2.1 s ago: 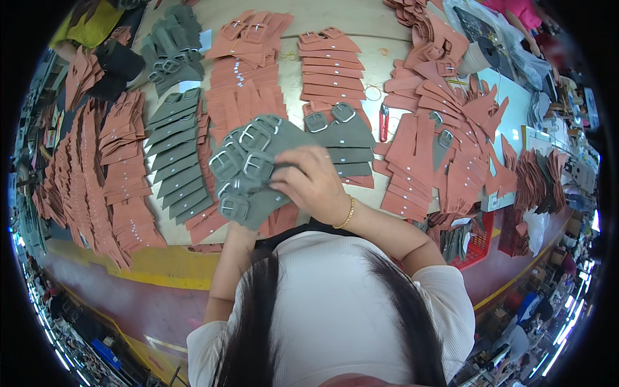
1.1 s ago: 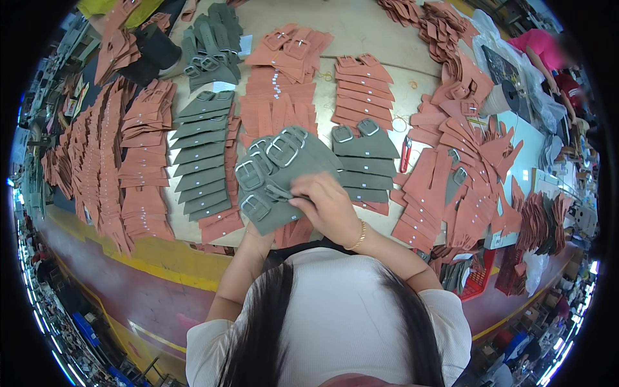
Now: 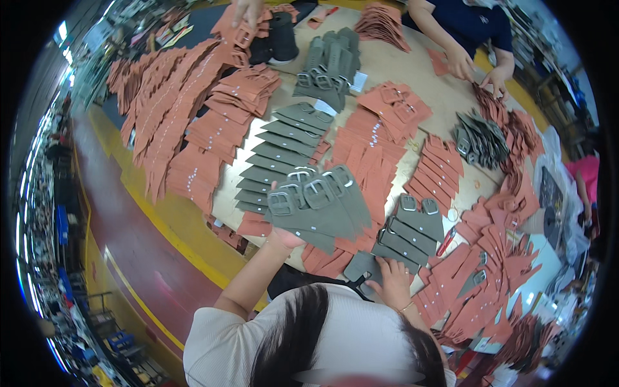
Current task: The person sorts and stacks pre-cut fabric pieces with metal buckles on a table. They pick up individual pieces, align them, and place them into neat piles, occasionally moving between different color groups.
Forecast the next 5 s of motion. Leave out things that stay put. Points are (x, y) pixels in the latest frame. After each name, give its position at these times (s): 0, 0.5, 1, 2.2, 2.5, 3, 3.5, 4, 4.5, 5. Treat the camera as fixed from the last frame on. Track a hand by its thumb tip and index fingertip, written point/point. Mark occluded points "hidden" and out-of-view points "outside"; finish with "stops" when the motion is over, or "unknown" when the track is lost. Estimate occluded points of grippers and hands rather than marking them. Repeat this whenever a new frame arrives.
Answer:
stack of green buckled pieces: (319, 208) (330, 223) (328, 223) (329, 227) (330, 228) (307, 235) (279, 236) (289, 234) (295, 236) hidden
green buckled piece: (363, 268) (370, 273) (409, 246) (424, 192) (418, 205) (429, 208) stops
salmon buckled piece: hidden hidden (239, 129) (239, 129) (239, 129) (239, 129) (251, 127) (251, 126) (246, 134) (248, 102)
left hand: (274, 184)/(314, 177) (291, 192)/(325, 190) (290, 196)/(320, 191) unknown
right hand: (369, 284)/(380, 259) (382, 279)/(386, 266) (431, 256)/(438, 251) (435, 205)/(435, 203) (422, 219)/(423, 214) (306, 151)/(305, 143) (260, 127)/(263, 107) (255, 139)/(255, 118) (250, 142)/(247, 130) (237, 125)/(239, 120)

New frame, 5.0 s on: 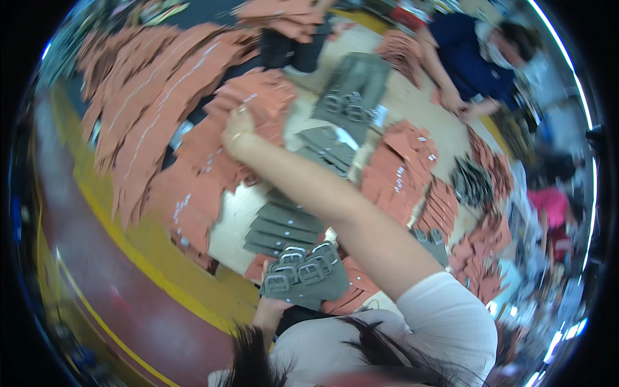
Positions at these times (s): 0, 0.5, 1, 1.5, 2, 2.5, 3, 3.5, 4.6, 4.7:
stack of green buckled pieces: hidden hidden hidden hidden (362, 283) (358, 269) (365, 271) (371, 266) stops
green buckled piece: hidden hidden hidden hidden (407, 293) (436, 275) (429, 238) (448, 248) hidden hidden
green buckled piece: hidden hidden hidden hidden hidden hidden (398, 273) (405, 273) (455, 244) (455, 244)
salmon buckled piece: (247, 111) (259, 103) (471, 268) (477, 276) (477, 276) hidden hidden hidden hidden hidden
right hand: (231, 138)/(232, 131) (257, 120)/(269, 113) (479, 277)/(482, 266) (477, 283)/(486, 288) (394, 305)/(416, 289) (439, 271)/(445, 268) (443, 236)/(452, 230) (395, 269)/(423, 247) (429, 242)/(440, 225) (407, 260)/(421, 240)

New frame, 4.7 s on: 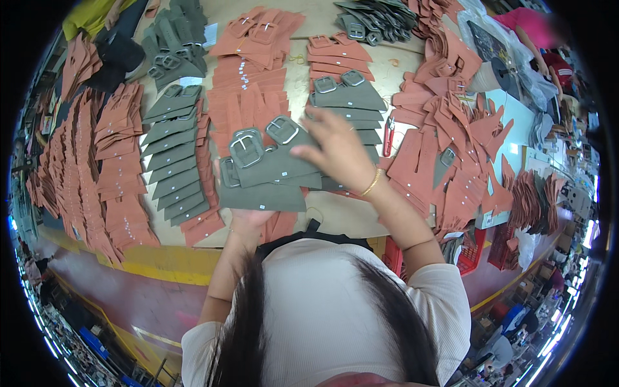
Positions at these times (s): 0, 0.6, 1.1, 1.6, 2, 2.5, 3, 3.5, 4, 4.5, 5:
stack of green buckled pieces: (266, 179) (257, 177) (265, 177) (257, 178) (262, 166) (349, 58) (351, 63) stops
green buckled piece: (276, 158) (347, 76) (352, 88) stops
green buckled piece: hidden (267, 156) (277, 152) (349, 72) (354, 76) stops
left hand: (218, 163)/(259, 148) (206, 163)/(247, 144) (216, 153)/(264, 135) (215, 155)/(253, 124) (230, 138)/(255, 112) (217, 100)/(259, 72) (267, 155)/(246, 125) (272, 153)/(256, 126) (276, 151)/(256, 124) (279, 212)/(259, 183) (276, 229)/(251, 194)
right hand: (297, 153)/(306, 119) (356, 64)/(359, 51) (291, 135)/(294, 115) (354, 60)/(360, 47) (292, 154)/(299, 149) (362, 54)/(367, 45) (374, 47)/(381, 33) (407, 76)/(409, 61) (417, 119)/(420, 103) (315, 225)/(313, 220) (315, 242)/(320, 236)

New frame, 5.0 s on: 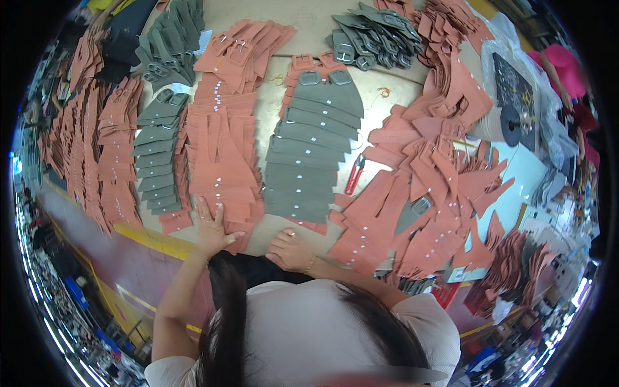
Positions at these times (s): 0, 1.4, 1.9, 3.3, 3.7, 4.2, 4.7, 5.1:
left hand: (241, 235)/(220, 202) (251, 347)/(247, 343) (233, 325)/(227, 313) (93, 245)/(95, 241) (76, 216)/(78, 212) (49, 173)/(50, 167) (43, 155)/(42, 150) (48, 145)/(48, 136)
right hand: (266, 257)/(273, 252) (303, 251)/(308, 232) (278, 273)/(284, 266) (107, 209)/(111, 205) (64, 188)/(63, 182) (65, 183)/(65, 173) (60, 177)/(62, 168) (40, 144)/(41, 142)

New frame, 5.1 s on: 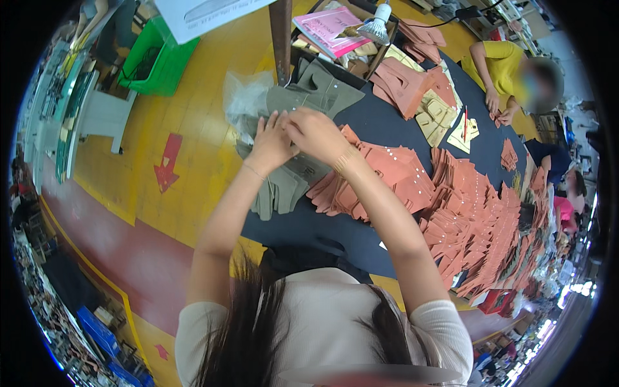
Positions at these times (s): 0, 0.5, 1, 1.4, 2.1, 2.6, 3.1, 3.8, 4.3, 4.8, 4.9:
bundle of green strap pieces: (295, 102) (282, 107) (284, 115) (296, 96) (462, 195) (427, 297) (431, 369) (464, 358) (483, 344) (499, 326) (504, 320)
rubber band: hidden hidden hidden hidden (456, 221) (430, 316) (422, 369) (455, 363) (482, 351) (502, 318) (508, 308)
left hand: (298, 148)/(293, 119) (304, 149)/(296, 125) (310, 161)/(297, 142) (311, 162)/(299, 143) (250, 147)/(232, 140) (355, 197)/(356, 176) (416, 377)/(422, 361) (460, 361)/(461, 356) (486, 342)/(481, 340) (503, 322)/(497, 321) (508, 316)/(501, 315)
right hand: (294, 133)/(293, 127) (290, 118)/(300, 90) (299, 128)/(304, 104) (309, 113)/(321, 84) (469, 225)/(494, 210) (418, 320)/(443, 295) (420, 378)/(425, 369) (453, 364)/(453, 366) (479, 357)/(477, 356) (506, 317)/(504, 318) (511, 309)/(508, 310)

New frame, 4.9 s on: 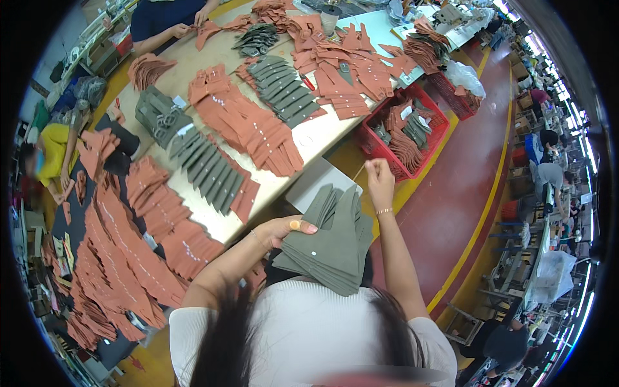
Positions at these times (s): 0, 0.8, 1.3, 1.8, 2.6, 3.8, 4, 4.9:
bundle of green strap pieces: (327, 242) (254, 140) (269, 125) (271, 140) (255, 131) (243, 133) stops
smaller stack of green strap pieces: hidden hidden hidden (271, 122) (304, 66) (334, 93) stops
rubber band: (359, 172) (331, 85) hidden hidden hidden hidden hidden hidden
left hand: (314, 230)/(328, 226) (244, 148)/(249, 150) (271, 135)/(260, 132) (265, 156)/(257, 149) (245, 137)/(238, 133) (234, 142)/(217, 140) (234, 143)/(219, 141) (232, 144)/(221, 155)
right hand: (369, 162)/(373, 166) (329, 87)/(332, 84) (283, 101)/(270, 117) (285, 125)/(278, 131) (315, 61)/(311, 63) (352, 91)/(354, 84) (348, 99)/(352, 88) (344, 86)/(349, 81)

